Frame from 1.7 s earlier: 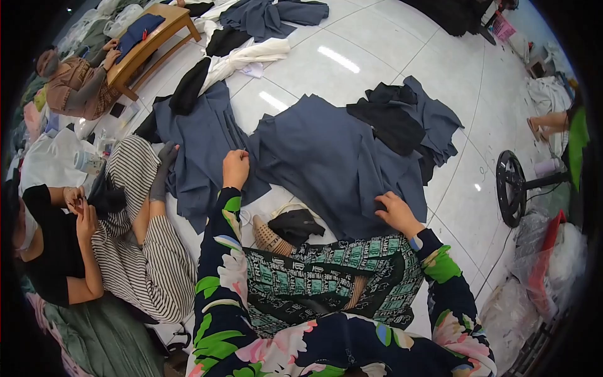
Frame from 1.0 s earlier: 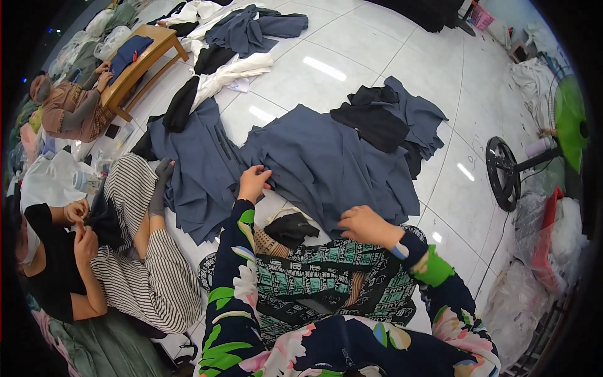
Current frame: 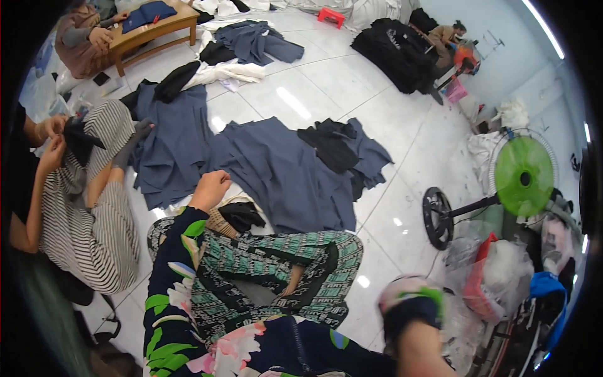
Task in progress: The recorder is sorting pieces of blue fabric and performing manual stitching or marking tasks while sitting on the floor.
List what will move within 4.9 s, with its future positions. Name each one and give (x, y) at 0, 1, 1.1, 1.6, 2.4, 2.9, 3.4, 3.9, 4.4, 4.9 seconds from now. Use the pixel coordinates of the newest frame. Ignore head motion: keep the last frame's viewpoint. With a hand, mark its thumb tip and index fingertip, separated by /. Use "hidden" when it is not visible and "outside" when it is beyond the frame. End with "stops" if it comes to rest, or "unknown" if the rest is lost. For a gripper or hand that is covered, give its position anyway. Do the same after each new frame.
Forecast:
large blue fabric panel: (287, 174) (287, 174) (287, 174) (281, 144) (290, 162) (284, 122) (303, 170) (341, 207) (336, 197) (325, 189)
left hand: (230, 182)/(228, 179) (213, 146)/(215, 148) (216, 145)/(219, 147) (210, 144)/(213, 145) (205, 152)/(208, 153) (209, 154)/(211, 155) (219, 154)/(221, 157) (237, 147)/(233, 149) (236, 128)/(231, 129) (213, 139)/(206, 138)

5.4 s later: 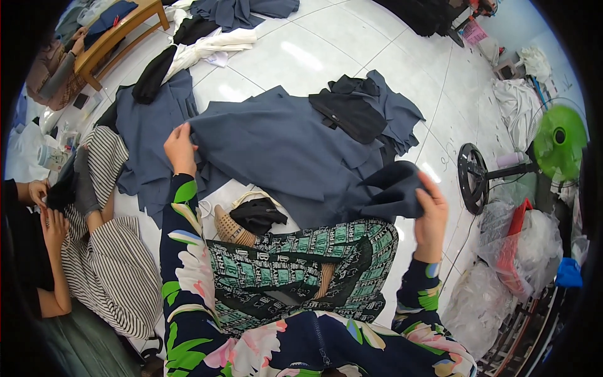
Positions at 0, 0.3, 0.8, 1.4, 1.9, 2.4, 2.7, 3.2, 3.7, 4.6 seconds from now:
large blue fabric panel: (306, 170) (290, 170) (356, 137) (271, 85) (292, 148) (289, 152) stops
small blue fabric piece: (403, 113) (403, 113) (403, 113) (403, 113) (403, 113) (403, 113) (403, 113) (403, 113) (403, 113) (380, 125)
left hand: (187, 122)/(189, 124) (328, 215)/(329, 208) (305, 206)/(301, 199) (189, 137)/(194, 139) (210, 142)/(212, 145) (216, 143)/(218, 147) (216, 142)/(219, 145) (204, 141)/(207, 142) (222, 144)/(223, 148) (227, 146)/(228, 150)
right hand: (418, 191)/(419, 173) (340, 189)/(336, 178) (373, 45)/(377, 30) (349, 90)/(348, 76) (331, 196)/(343, 185) (343, 198)/(346, 187) (329, 132)/(335, 130) (293, 131)/(293, 125) (350, 122)/(361, 111) (402, 120)/(403, 123)

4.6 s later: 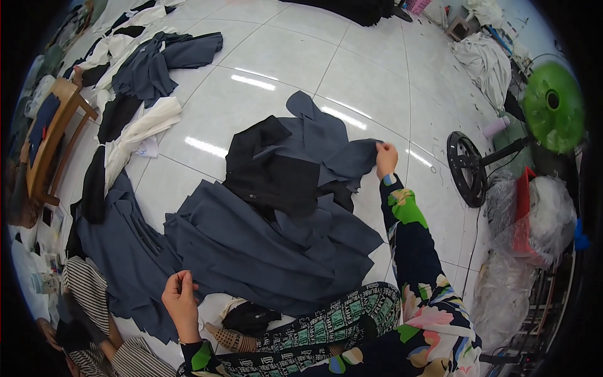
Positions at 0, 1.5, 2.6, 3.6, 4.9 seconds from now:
black fabric piece: (251, 318) (251, 318) (248, 316) (311, 361) (326, 367)
small black fabric piece: (259, 137) (240, 128) (275, 178) stops
small blue fabric piece: (352, 158) (324, 135) stops
left hand: (188, 272)/(191, 272) (197, 273)/(201, 275) (197, 281)/(199, 278) (249, 339)/(250, 333) (330, 365)/(328, 361)
right hand: (375, 142)/(378, 145) (251, 106)/(249, 101) (273, 312)/(269, 303) (335, 350)/(329, 334) (334, 361)/(333, 342)

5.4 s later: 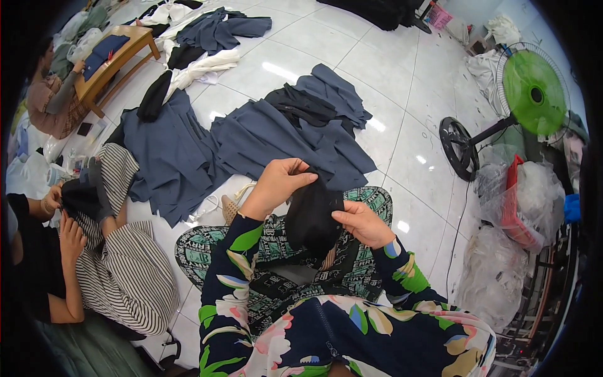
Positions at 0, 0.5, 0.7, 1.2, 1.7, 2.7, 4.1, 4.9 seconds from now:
black fabric piece: (314, 217) (328, 180) (339, 163) (354, 169) (351, 225) (356, 209) (309, 103) (309, 103)
small blue fabric piece: (339, 90) (339, 90) (339, 90) (339, 90) (339, 90) (339, 90) (334, 77) (324, 71)
left hand: (316, 177)/(312, 178) (241, 162)/(242, 163) (235, 158)/(236, 160) (234, 158)/(235, 159) (240, 159)/(241, 161) (327, 210)/(324, 207) (312, 198)/(310, 197) (313, 197)/(311, 197)
right hand: (333, 208)/(324, 209) (337, 154)/(333, 154) (359, 143)/(351, 142) (381, 155)/(371, 154) (394, 241)/(382, 244) (387, 213)/(381, 208) (346, 114)/(346, 105) (346, 107)/(345, 102)

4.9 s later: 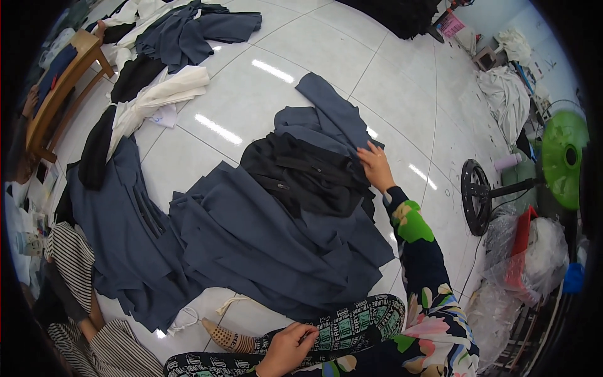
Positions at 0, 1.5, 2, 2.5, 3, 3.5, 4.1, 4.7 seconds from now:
small blue fabric piece: (337, 111) (341, 130) stops
large blue fabric panel: (132, 236) (132, 236) (132, 236) (132, 236) (132, 236) (127, 240) (192, 313) (268, 364)
left hand: (319, 334)/(316, 328) (320, 335)/(318, 331) (168, 253)/(173, 251) (126, 269)/(131, 265) (169, 244)/(160, 245) (132, 255)/(126, 252) (281, 348)/(282, 330) outside
right hand: (361, 160)/(359, 153) (326, 142)/(328, 132) outside outside outside outside (291, 333)/(274, 337) (340, 364)/(310, 370)

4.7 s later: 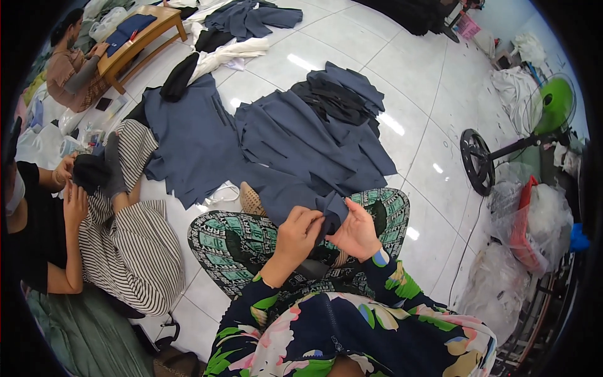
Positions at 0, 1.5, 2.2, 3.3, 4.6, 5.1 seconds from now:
large blue fabric panel: (292, 193) (299, 200) (293, 200) (323, 209) (328, 226) (325, 222)
left hand: (322, 221)/(318, 212) (307, 245)/(309, 232) (328, 236)/(330, 223) (348, 224)/(338, 203) (328, 209)/(326, 217) (335, 219)/(333, 222)
right hand: (350, 197)/(325, 196) (330, 225)/(331, 218) (347, 229)/(346, 224) (353, 214)/(356, 215) (337, 223)/(331, 221) (343, 225)/(340, 225)

